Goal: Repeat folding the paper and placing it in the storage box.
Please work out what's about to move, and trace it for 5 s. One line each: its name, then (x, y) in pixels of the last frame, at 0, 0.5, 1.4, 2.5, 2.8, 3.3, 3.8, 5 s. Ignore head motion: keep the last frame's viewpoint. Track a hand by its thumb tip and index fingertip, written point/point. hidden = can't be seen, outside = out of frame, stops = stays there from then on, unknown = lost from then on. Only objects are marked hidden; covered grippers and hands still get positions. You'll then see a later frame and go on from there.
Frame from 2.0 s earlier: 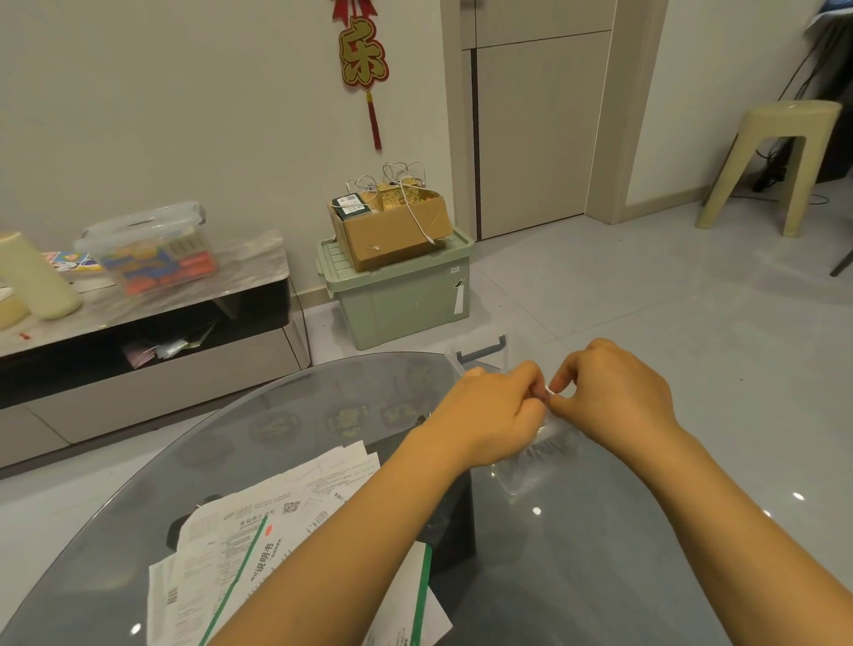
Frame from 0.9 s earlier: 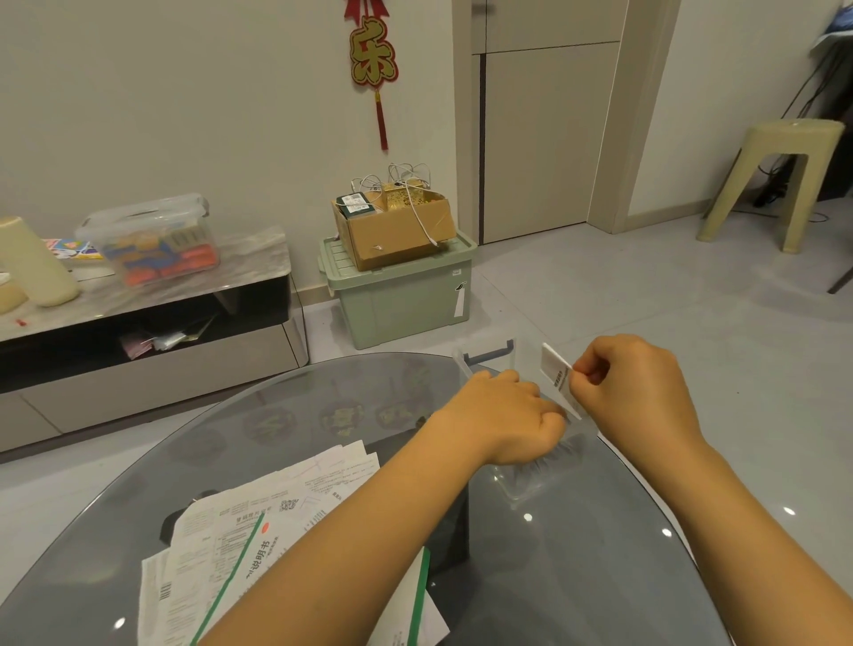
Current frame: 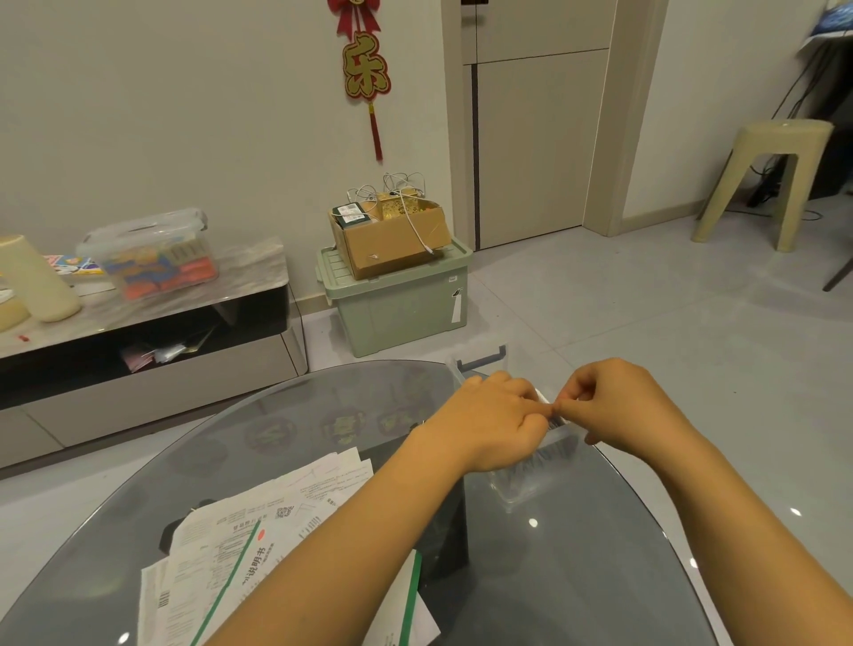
small white printed leaflet: hidden hidden (340, 588) (327, 611) (324, 622) (327, 638) (327, 630) outside
left hand: (535, 411)/(554, 412) (470, 431)/(504, 400) outside/(341, 572) outside/(331, 628) outside outside outside/(310, 554) outside/(317, 625)
right hand: (563, 402)/(560, 412) (507, 418)/(502, 421) (374, 641)/(351, 568) outside outside (367, 599)/(388, 628) (357, 642)/(335, 568) outside

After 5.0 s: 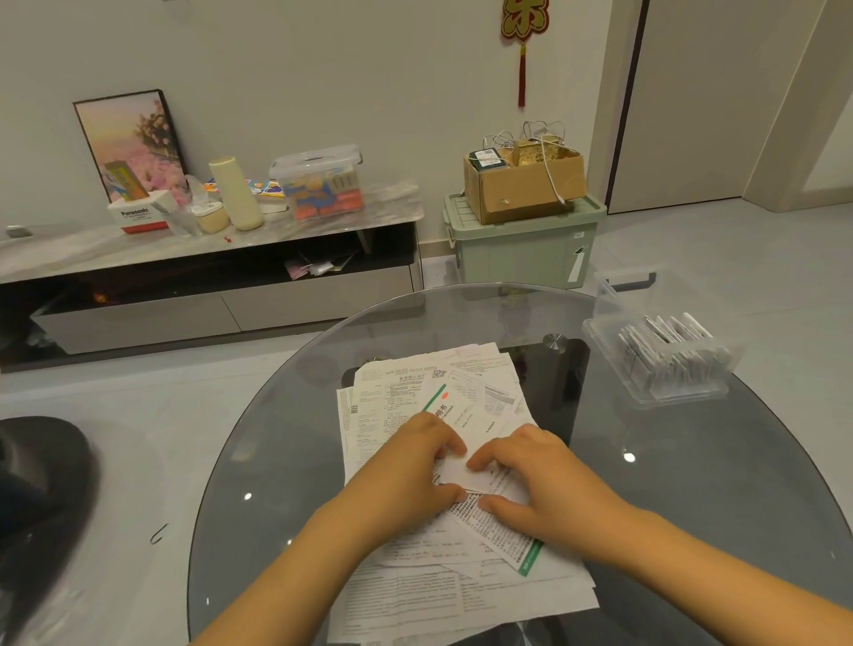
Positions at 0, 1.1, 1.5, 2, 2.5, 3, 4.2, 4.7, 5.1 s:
small white printed leaflet: (469, 459) (476, 450) (485, 420) (569, 371) (695, 291) (737, 300) hidden hidden hidden
left hand: (471, 484)/(471, 442) (476, 446)/(478, 433) (479, 413)/(486, 412) (541, 346)/(561, 358) (669, 280)/(682, 269) (706, 323)/(716, 333) (704, 316)/(714, 331) (657, 316)/(678, 312) (557, 458)/(556, 429)
right hand: (470, 494)/(456, 454) (472, 449)/(463, 430) (493, 415)/(489, 425) (580, 360)/(563, 360) (715, 298)/(701, 302) (748, 305)/(746, 300) (758, 306)/(727, 308) (719, 311)/(700, 310) (606, 416)/(587, 416)

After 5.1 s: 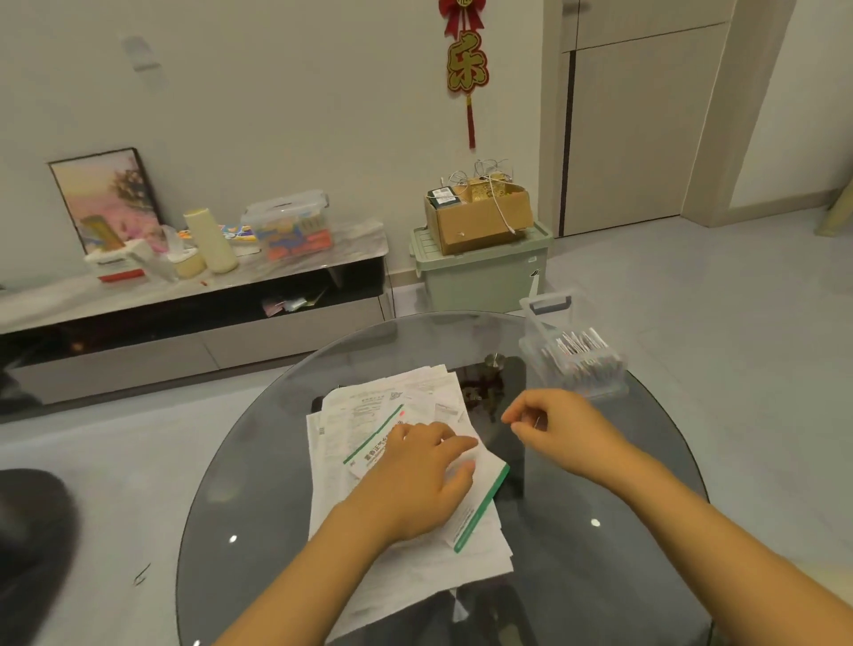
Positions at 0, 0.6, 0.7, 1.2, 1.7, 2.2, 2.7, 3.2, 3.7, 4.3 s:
white leaflet with green stripes: (426, 473) (425, 470) (426, 468) (441, 475) (428, 477) (434, 472) (437, 490) (449, 506) (445, 500) (429, 486)
left hand: (473, 460)/(479, 438) (460, 527)/(461, 466) (458, 518)/(461, 469) (433, 492)/(437, 469) (405, 490)/(399, 423) (418, 485)/(427, 469) (416, 488)/(413, 444) (407, 486)/(416, 474) (447, 521)/(436, 490) (417, 492)/(405, 453)
right hand: (516, 424)/(502, 425) (486, 493)/(466, 465) (484, 487)/(466, 468) (454, 454)/(457, 458) (435, 492)/(422, 413) (436, 483)/(425, 476) (438, 490)/(425, 460) (455, 504)/(441, 480) (433, 470)/(420, 476) (408, 496)/(399, 445)

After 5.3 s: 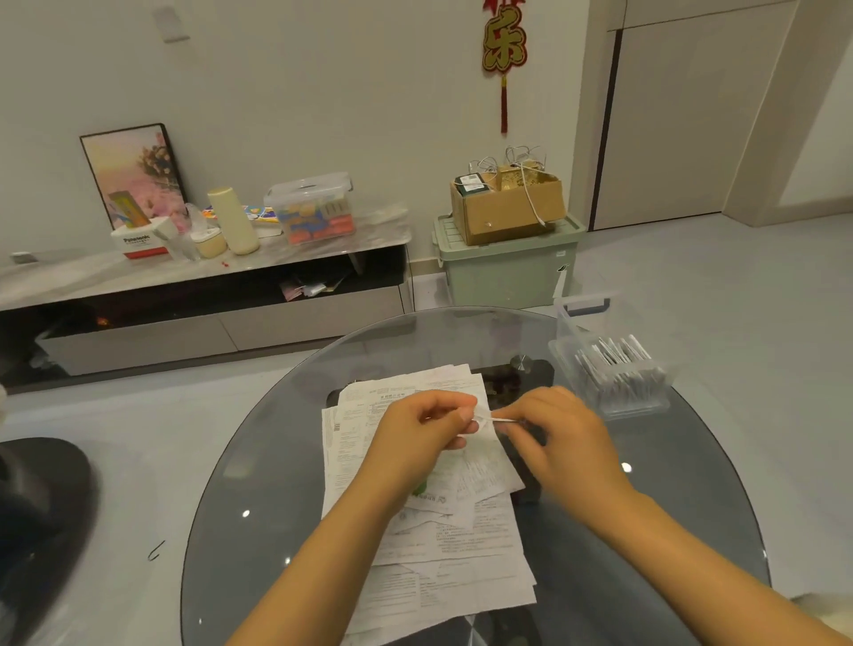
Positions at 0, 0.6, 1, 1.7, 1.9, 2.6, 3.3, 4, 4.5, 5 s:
white leaflet with green stripes: (486, 421) (571, 357) (653, 318) (653, 334) (646, 344) hidden hidden hidden hidden hidden
left hand: (467, 404)/(478, 396) (553, 339)/(565, 333) (621, 339)/(641, 347) (648, 342)/(644, 366) (645, 343)/(640, 368) (645, 340)/(661, 347) (482, 427)/(502, 396) (453, 511)/(450, 449) (446, 492)/(441, 462) (452, 488)/(438, 411)
right hand: (499, 423)/(498, 421) (583, 355)/(579, 358) (672, 317)/(668, 324) (676, 332)/(667, 335) (659, 330)/(663, 340) (680, 330)/(663, 323) (527, 406)/(515, 401) (458, 498)/(444, 466) (458, 463)/(493, 477) (449, 493)/(456, 417)

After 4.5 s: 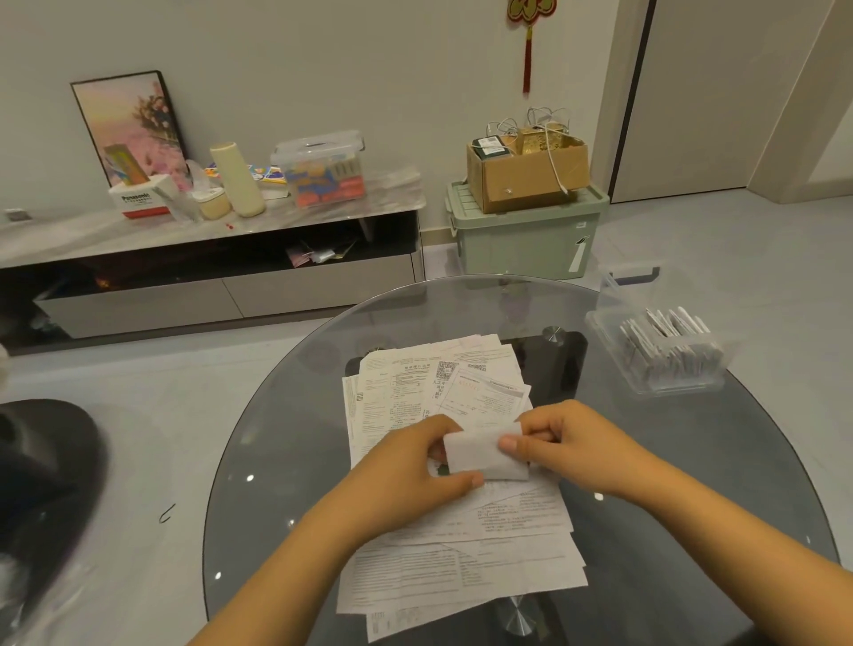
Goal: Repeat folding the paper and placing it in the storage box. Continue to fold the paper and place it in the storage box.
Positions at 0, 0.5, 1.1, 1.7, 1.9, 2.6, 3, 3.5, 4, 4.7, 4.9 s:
white leaflet with green dot: (485, 449) (487, 442) (492, 460) (479, 426) (485, 431) (545, 395) (622, 350) (703, 303) (728, 296) (686, 321) (694, 330)
left hand: (483, 472)/(476, 440) (484, 467)/(468, 385) (492, 470)/(496, 438) (473, 434)/(479, 402) (484, 441)/(484, 413) (526, 365)/(537, 375) (600, 321)/(614, 327) (686, 280)/(682, 267) (724, 321)/(715, 333) (694, 315)/(685, 335) (697, 314)/(707, 308)
right hand: (495, 441)/(529, 457) (481, 472)/(487, 392) (489, 475)/(479, 435) (490, 429)/(481, 406) (480, 436)/(474, 407) (556, 373)/(547, 375) (640, 334)/(635, 342) (720, 294)/(716, 302) (743, 289)/(739, 296) (709, 310)/(712, 318) (708, 316)/(713, 327)

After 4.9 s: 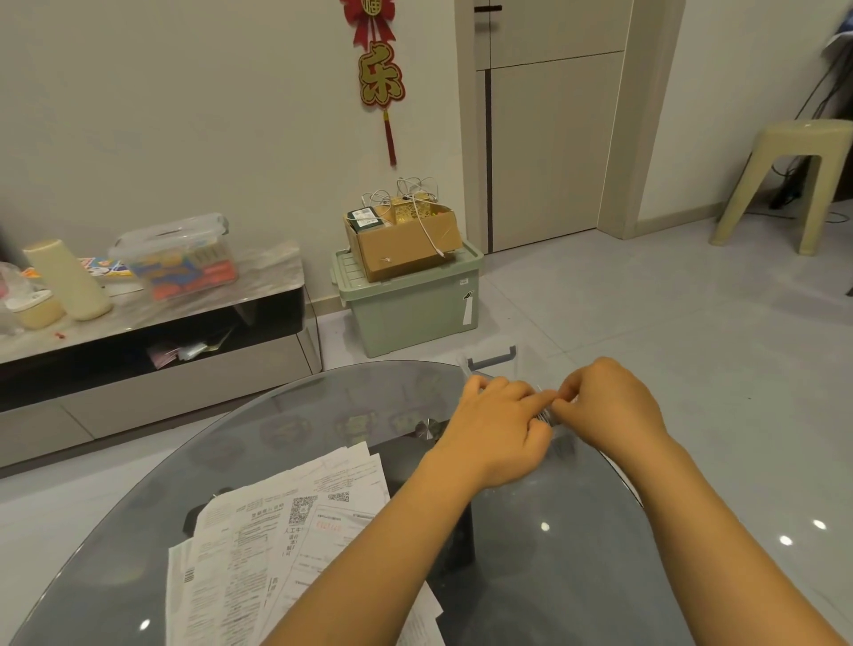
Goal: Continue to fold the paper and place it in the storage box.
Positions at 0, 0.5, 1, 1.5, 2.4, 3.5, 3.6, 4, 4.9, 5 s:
white printed paper sheet: (327, 557) (327, 557) (327, 557) (327, 557) (341, 621) (365, 592) (369, 602) (371, 609) (371, 595) (376, 589)
left hand: (538, 411)/(554, 389) (543, 405)/(557, 391) (455, 475)/(477, 424) (340, 642)/(351, 560) (318, 645)/(331, 582) (359, 639)/(364, 566) (359, 632)/(369, 575) (344, 600)/(348, 605) (352, 596)/(362, 588) (354, 586)/(361, 589)
right hand: (556, 398)/(564, 407) (573, 380)/(578, 399) (531, 426)/(517, 432) (411, 576)/(390, 568) outside/(320, 592) (370, 614)/(358, 539) (360, 627)/(354, 570) (366, 604)/(366, 605) (361, 582)/(364, 576) (371, 569)/(369, 566)

